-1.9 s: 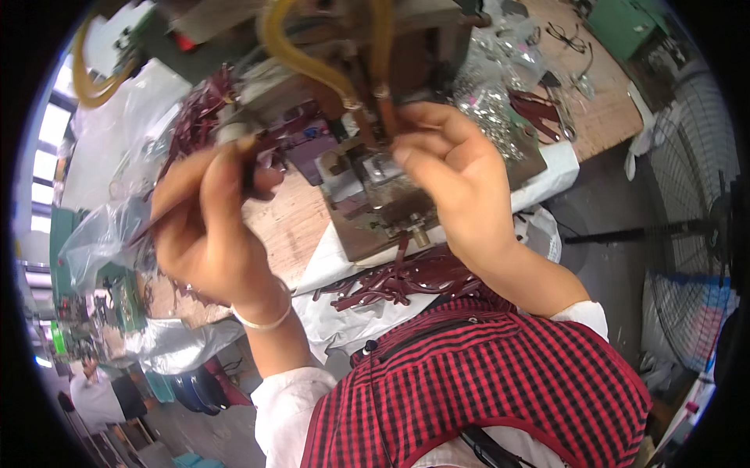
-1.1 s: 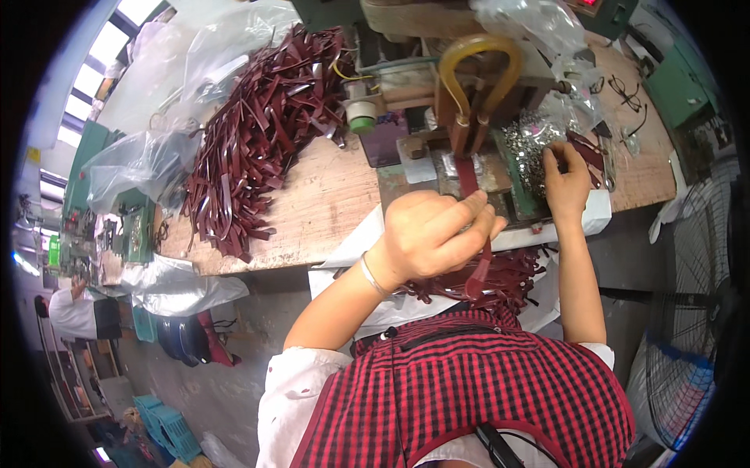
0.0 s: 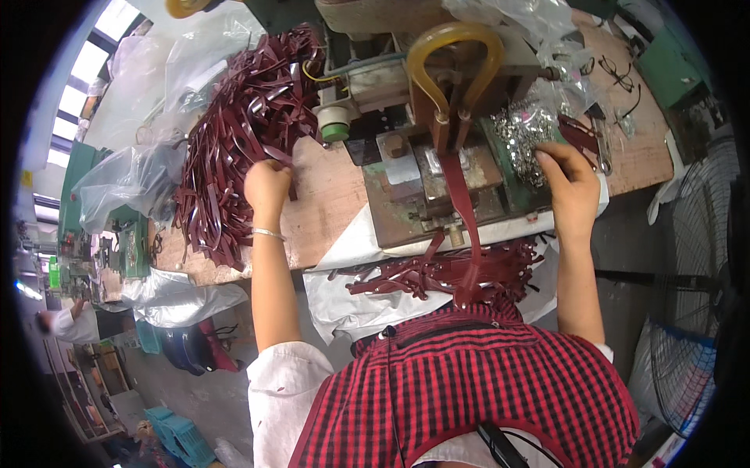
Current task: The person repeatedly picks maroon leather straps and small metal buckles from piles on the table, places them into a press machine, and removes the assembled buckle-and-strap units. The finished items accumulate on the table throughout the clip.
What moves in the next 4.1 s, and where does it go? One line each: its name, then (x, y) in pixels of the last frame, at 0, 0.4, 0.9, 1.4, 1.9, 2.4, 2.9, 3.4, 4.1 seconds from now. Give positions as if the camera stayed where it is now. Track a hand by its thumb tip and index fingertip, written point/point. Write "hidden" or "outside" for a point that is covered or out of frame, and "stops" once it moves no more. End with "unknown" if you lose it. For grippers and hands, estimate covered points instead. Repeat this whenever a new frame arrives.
maroon leather strap: (279, 158) (283, 180) (451, 237) (474, 223) (470, 217) (470, 217) (470, 217) hidden hidden
maroon leather strap: hidden (315, 171) (315, 171) (315, 171) (298, 181) (291, 185) (291, 182) (457, 229) (478, 217)
small metal buckle: (534, 150) (453, 144) (450, 157) (450, 157) hidden hidden hidden hidden hidden
small metal buckle: hidden hidden hidden hidden hidden (525, 148) (458, 145) (451, 154) hidden
left hand: (291, 167)/(279, 171) (276, 170)/(283, 170) (451, 223)/(464, 218) (458, 218)/(466, 215) (339, 136)/(282, 108) (287, 200)/(279, 202) (285, 162)/(299, 150) (474, 225)/(475, 217) (363, 211)/(364, 194)
right hand: (538, 154)/(537, 144) (460, 143)/(468, 118) (532, 161)/(539, 147) (537, 136)/(541, 138) (536, 137)/(527, 136) (533, 156)/(530, 144) (463, 141)/(468, 113) (528, 161)/(536, 151) (548, 147)/(549, 135)

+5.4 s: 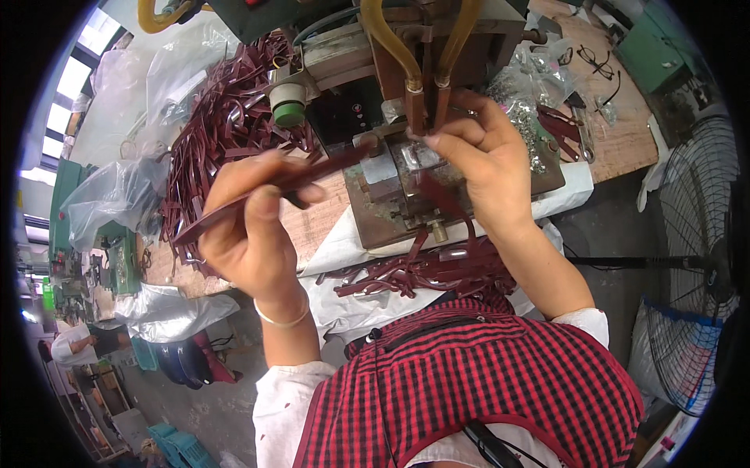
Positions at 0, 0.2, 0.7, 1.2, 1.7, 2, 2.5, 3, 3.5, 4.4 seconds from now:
maroon leather strap: (275, 191) (272, 161) (443, 218) (448, 214) (448, 214) (448, 214) (448, 214) hidden hidden hidden
maroon leather strap: hidden hidden hidden hidden hidden hidden (288, 188) (277, 193) (416, 206) (435, 218)
small metal buckle: hidden hidden hidden hidden (507, 126) (489, 141) (414, 139) (427, 153) (427, 153) hidden
left hand: (262, 185)/(278, 152) (310, 133)/(306, 118) (446, 218)/(457, 208) (367, 222)/(366, 211) (269, 148)/(267, 147) (287, 189)/(280, 184) (281, 198)/(289, 188) (266, 202)/(271, 191) (423, 214)/(440, 191) (455, 221)/(455, 213)
right hand: (432, 136)/(440, 101) (434, 165)/(439, 106) (514, 136)/(520, 131) (526, 143)/(527, 140) (512, 132)/(511, 123) (498, 148)/(493, 135) (424, 141)/(430, 111) (533, 185)/(542, 168) (505, 156)/(509, 152) (485, 131)/(486, 122)

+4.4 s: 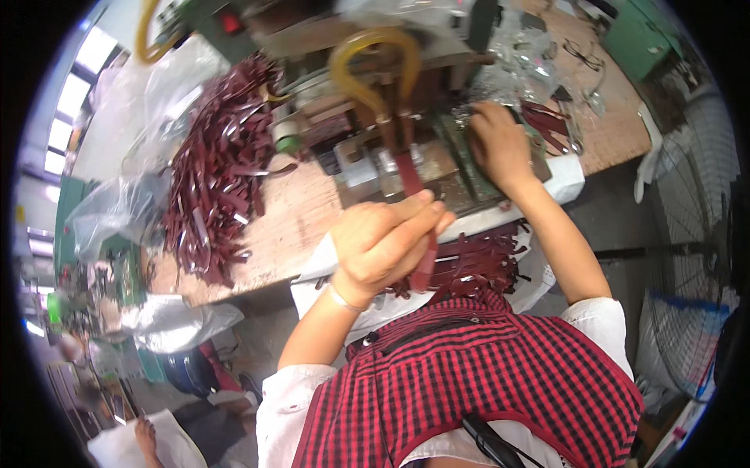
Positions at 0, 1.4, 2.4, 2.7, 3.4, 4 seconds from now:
maroon leather strap: (270, 173) (265, 185) (416, 208) (429, 216) (429, 216) hidden
maroon leather strap: hidden hidden (294, 177) (294, 177) (284, 183) (354, 222)
small metal buckle: hidden hidden hidden hidden (438, 128) (406, 157)
left hand: (441, 218)/(438, 209) (266, 176)/(269, 174) (393, 234)/(399, 227) (228, 213)/(225, 207) (290, 181)/(284, 178) (370, 217)/(367, 205)
right hand: (474, 132)/(474, 123) (412, 143)/(417, 109) (461, 122)/(465, 120) (533, 114)/(533, 111) (449, 136)/(449, 119) (429, 172)/(425, 126)

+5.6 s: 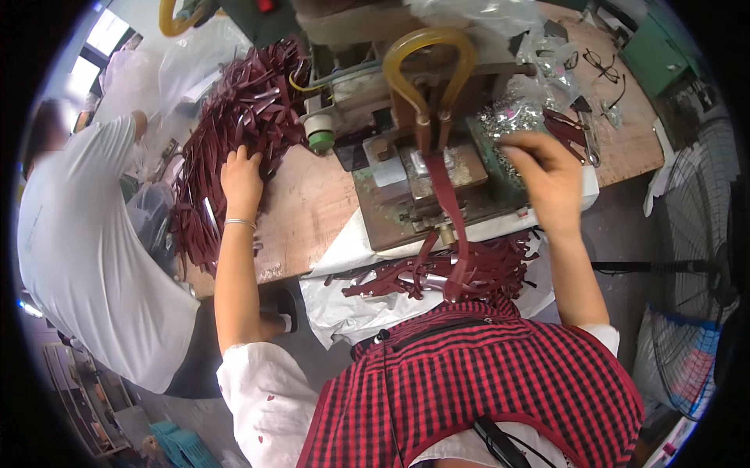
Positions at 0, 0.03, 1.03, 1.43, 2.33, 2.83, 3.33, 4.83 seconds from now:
maroon leather strap: hidden hidden (281, 165) (281, 165) (264, 174) (295, 186) (439, 224) (429, 221)
small metal buckle: (497, 144) (479, 140) (428, 157) (428, 157) hidden hidden hidden hidden
small metal buckle: hidden hidden hidden hidden (551, 160) (436, 141) (427, 159) hidden
left hand: (252, 171)/(258, 163) (248, 171)/(254, 164) (466, 227)/(464, 217) (473, 229)/(471, 216) (257, 165)/(255, 164) (303, 172)/(304, 175) (450, 225)/(452, 215) (298, 186)/(289, 176)
right hand: (516, 155)/(515, 141) (496, 148)/(495, 133) (526, 173)/(534, 164) (515, 150)/(521, 140) (551, 165)/(552, 156) (443, 144)/(448, 119) (477, 156)/(472, 124) (512, 171)/(509, 160)

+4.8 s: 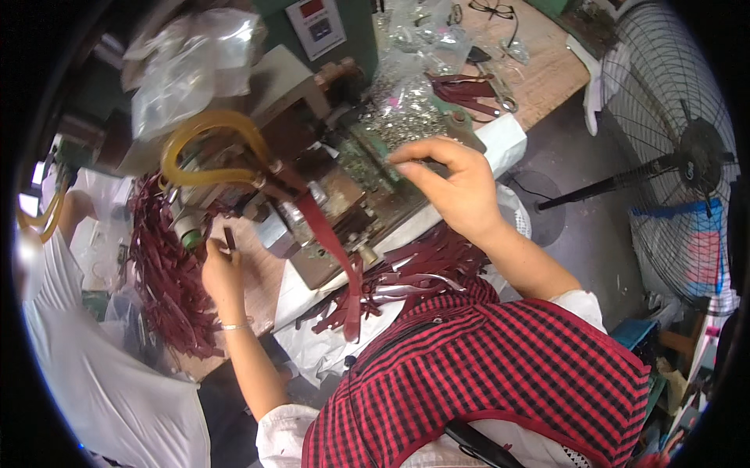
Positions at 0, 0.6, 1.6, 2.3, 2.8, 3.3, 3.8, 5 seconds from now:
maroon leather strap: (227, 239) (183, 280) (336, 250) (336, 250) (336, 250) hidden hidden hidden
maroon leather strap: hidden hidden hidden (216, 243) (207, 256) (304, 281) (342, 254) (336, 246)
small metal buckle: (393, 164) (291, 188) hidden hidden hidden hidden hidden hidden
small metal buckle: hidden hidden hidden (413, 138) (294, 186) (302, 197) (302, 197) hidden
left hand: (234, 251)/(223, 245) (181, 275)/(188, 260) (288, 289)/(285, 288) (215, 245)/(211, 238) (195, 259)/(192, 238) (335, 275)/(323, 260) (367, 249)/(362, 241) (179, 262)/(172, 281)
right hand: (402, 166)/(396, 156) (302, 192)/(298, 151) (405, 127)/(401, 119) (418, 144)/(412, 134) (303, 182)/(301, 149) (440, 161)/(443, 142) (413, 117)/(418, 112) (435, 120)/(433, 110)

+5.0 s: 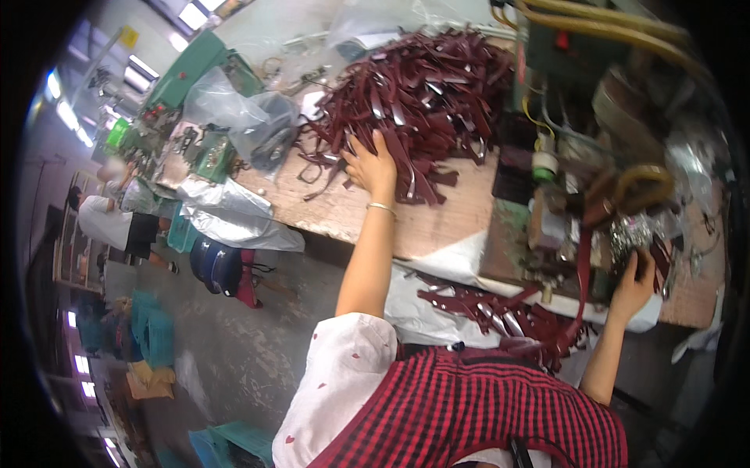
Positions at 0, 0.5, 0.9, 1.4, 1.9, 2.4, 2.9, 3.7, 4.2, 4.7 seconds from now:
maroon leather strap: hidden hidden (423, 237) (578, 291) (583, 286) (583, 286) (583, 286) hidden hidden hidden
maroon leather strap: hidden hidden hidden hidden hidden (313, 162) (331, 173) (528, 264) (554, 272) (572, 281)
maroon leather strap: hidden hidden hidden hidden hidden hidden hidden (314, 187) (314, 187) (296, 172)
small metal buckle: hidden (595, 222) (578, 216) (580, 228) hidden hidden hidden hidden hidden hidden
small metal buckle: hidden hidden hidden hidden hidden hidden (617, 243) (583, 228) hidden hidden
left hand: (377, 134)/(349, 137) (322, 182)/(315, 182) (425, 223)/(432, 215) (581, 256)/(582, 283) (514, 263)/(514, 266) (313, 164)/(301, 170) (338, 163)/(337, 158) (578, 277)/(587, 267) (559, 300)/(573, 292) (290, 188)/(292, 185)
right hand: (635, 258)/(638, 250) (599, 227)/(611, 212) (591, 224)/(602, 201) (622, 254)/(629, 250) (640, 254)/(643, 249) (638, 245)/(639, 237) (620, 251)/(628, 238) (618, 249)/(627, 235) (615, 247)/(621, 231) (630, 237)/(632, 229)

